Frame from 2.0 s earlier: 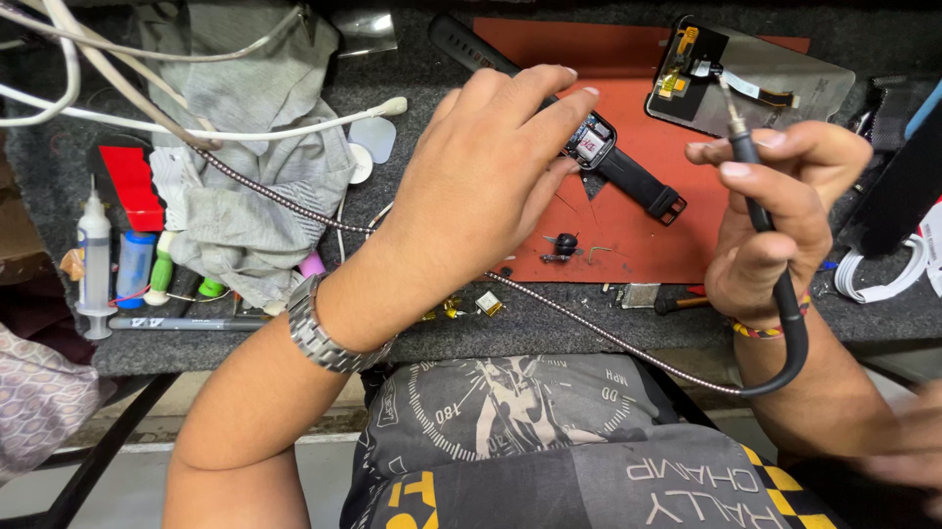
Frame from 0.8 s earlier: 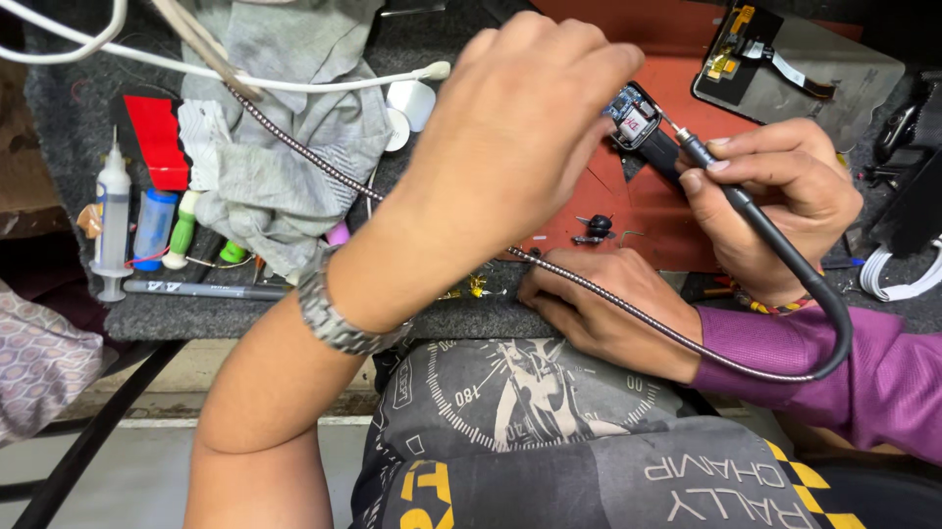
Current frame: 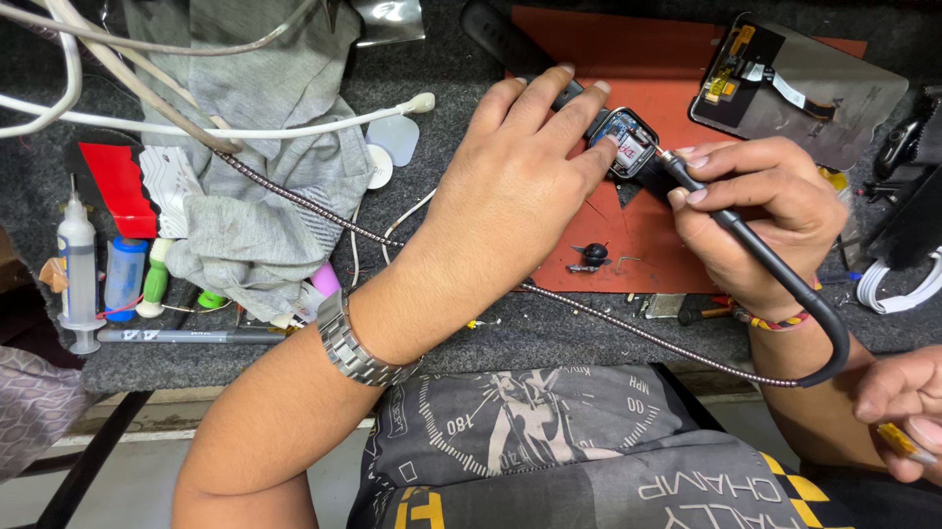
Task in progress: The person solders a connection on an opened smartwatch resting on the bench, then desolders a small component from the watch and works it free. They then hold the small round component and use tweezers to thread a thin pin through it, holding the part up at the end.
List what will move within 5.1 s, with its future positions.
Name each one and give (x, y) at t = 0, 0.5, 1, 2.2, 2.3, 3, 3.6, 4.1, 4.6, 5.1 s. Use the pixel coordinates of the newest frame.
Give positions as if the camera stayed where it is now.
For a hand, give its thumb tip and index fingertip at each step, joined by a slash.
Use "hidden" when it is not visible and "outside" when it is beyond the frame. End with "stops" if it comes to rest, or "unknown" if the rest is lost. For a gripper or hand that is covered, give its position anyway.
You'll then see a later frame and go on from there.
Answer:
right hand: (677, 194)/(700, 197) (671, 194)/(693, 197) (669, 191)/(688, 192) (671, 192)/(692, 194) (671, 191)/(692, 193) (678, 190)/(701, 195) (683, 188)/(708, 195) (697, 179)/(720, 187) (686, 188)/(710, 192) (691, 181)/(716, 187)

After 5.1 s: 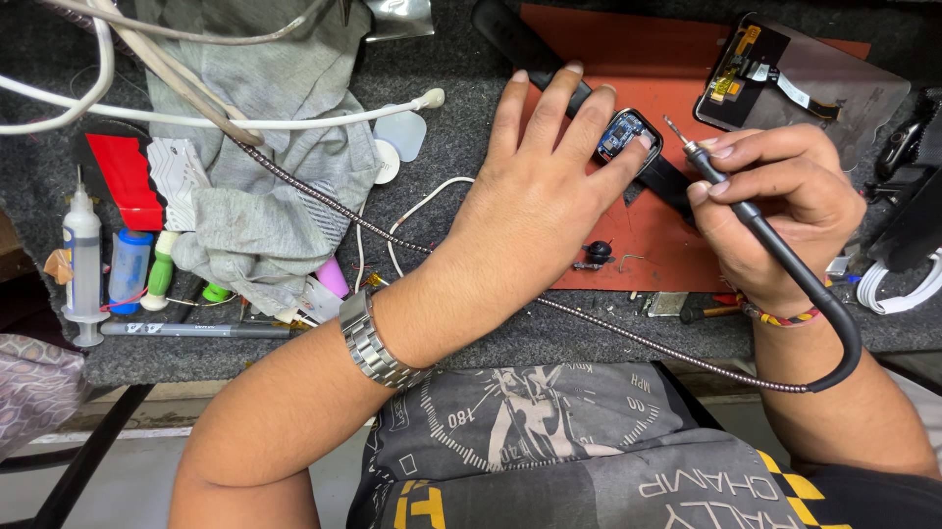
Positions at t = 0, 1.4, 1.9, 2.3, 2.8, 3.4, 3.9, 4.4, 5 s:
black soldering iron: (755, 223) (755, 225) (741, 225) stops
right hand: (694, 181)/(719, 187) (690, 189)/(719, 195) (682, 193)/(704, 194) (680, 194)/(699, 196) (679, 193)/(697, 196) (679, 195)/(696, 198) (674, 196)/(692, 199) (677, 200)/(699, 202) (678, 197)/(700, 202)

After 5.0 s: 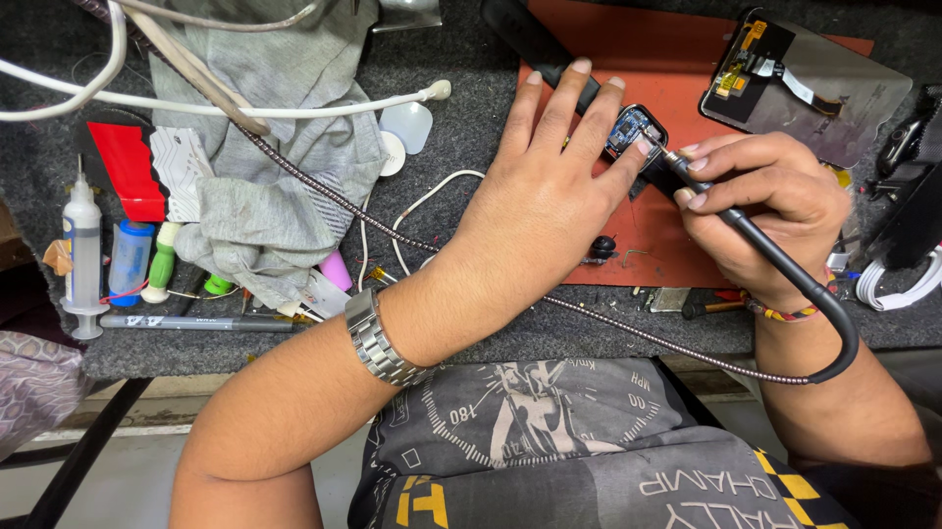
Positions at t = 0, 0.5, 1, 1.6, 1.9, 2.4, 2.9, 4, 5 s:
black soldering iron: (737, 222) (741, 221) (741, 223) (740, 224) (736, 227) (732, 229) (757, 221) (785, 204) (769, 206)
left hand: (602, 191)/(633, 137) (601, 190)/(632, 136) (604, 189)/(633, 136) (605, 186)/(633, 135) (603, 188)/(630, 135) (606, 188)/(633, 139) (596, 191)/(631, 142) (633, 148)/(641, 81) (637, 171)/(650, 93)
right hand: (681, 193)/(703, 198) (681, 191)/(703, 196) (681, 192)/(703, 197) (682, 190)/(703, 195) (680, 191)/(699, 195) (678, 196)/(694, 198) (703, 182)/(730, 190) (748, 179)/(760, 162) (718, 184)/(735, 174)

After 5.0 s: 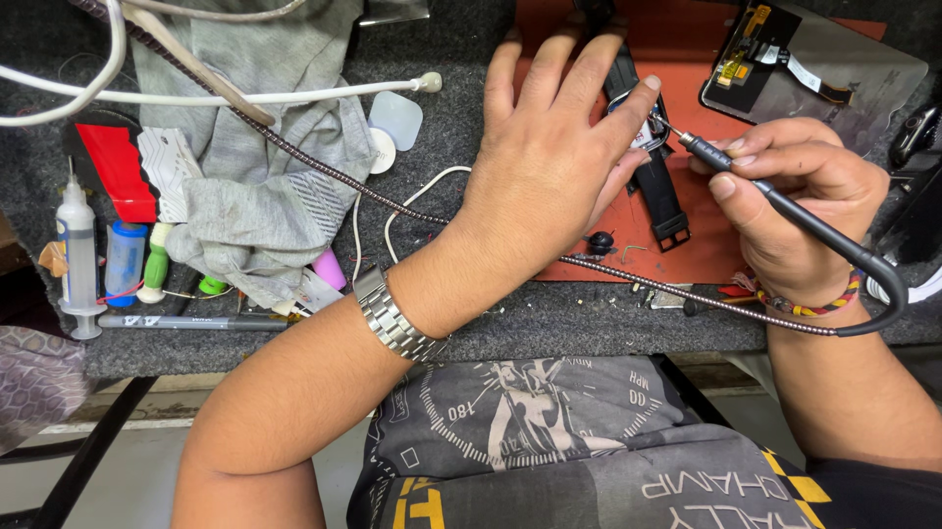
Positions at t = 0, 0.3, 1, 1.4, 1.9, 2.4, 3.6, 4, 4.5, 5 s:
black soldering iron: (774, 198) (775, 198) (772, 198) (771, 197) (779, 198) (804, 191) (740, 216) stops
left hand: (637, 164)/(650, 83) (639, 166)/(651, 83) (637, 162)/(648, 83) (637, 162)/(648, 83) (636, 159)/(649, 83) (628, 161)/(638, 132) (621, 168)/(634, 111) (614, 167)/(626, 129) unknown
right hand: (722, 176)/(740, 166) (720, 176)/(735, 166) (718, 177)/(736, 166) (718, 179)/(731, 167) (724, 177)/(742, 167) (755, 167)/(785, 155) (694, 179)/(715, 175) (693, 181)/(713, 177) unknown

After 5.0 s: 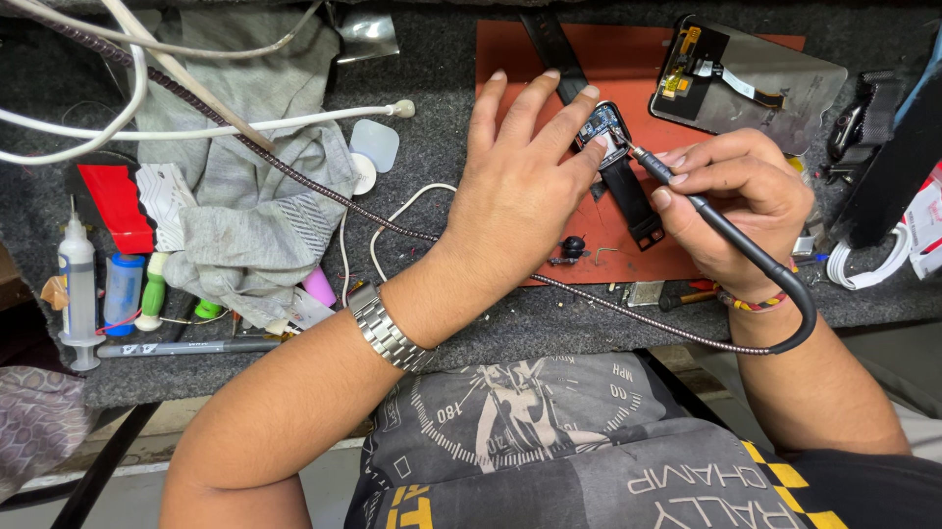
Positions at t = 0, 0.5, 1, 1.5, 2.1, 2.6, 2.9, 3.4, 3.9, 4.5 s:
right hand: (661, 188)/(678, 185) (658, 188)/(679, 184) (662, 188)/(678, 185) (665, 181)/(686, 180) (680, 171)/(699, 171) (669, 178)/(685, 172) (667, 180)/(688, 176) (661, 185)/(684, 181) (663, 184)/(682, 181) (653, 189)/(674, 186)

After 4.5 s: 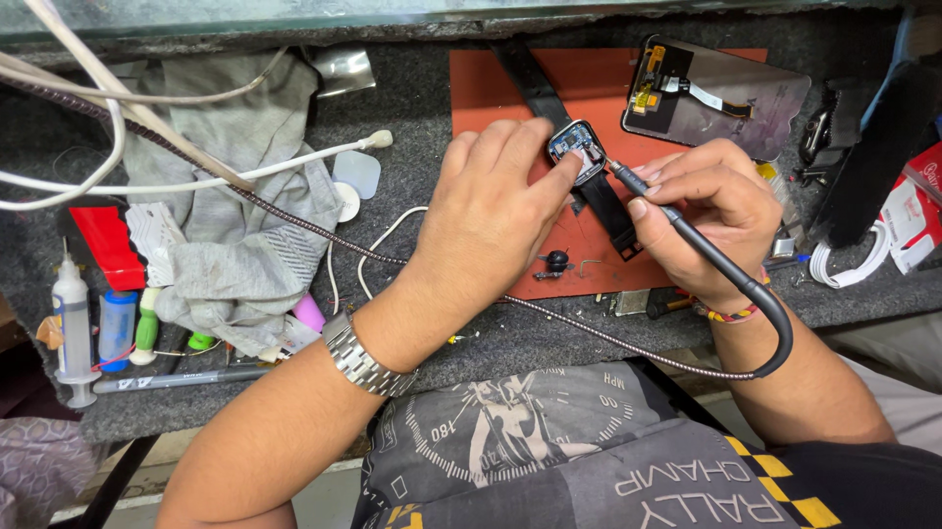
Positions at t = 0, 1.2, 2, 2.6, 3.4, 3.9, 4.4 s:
black soldering iron: (683, 228) (673, 227) (674, 225) (685, 224) (714, 211) (718, 200) (636, 204)
left hand: (561, 201)/(572, 152) (566, 196)/(565, 129) (567, 197)/(565, 129) (571, 177)/(578, 111) (579, 228)/(589, 149) (567, 208)/(574, 138) (522, 192)/(524, 133)
right hand: (635, 200)/(655, 196) (629, 206)/(646, 198) (630, 205)/(647, 197) (642, 198)/(661, 195) (681, 170)/(696, 162) (691, 166)/(703, 151) (579, 194)/(622, 162)

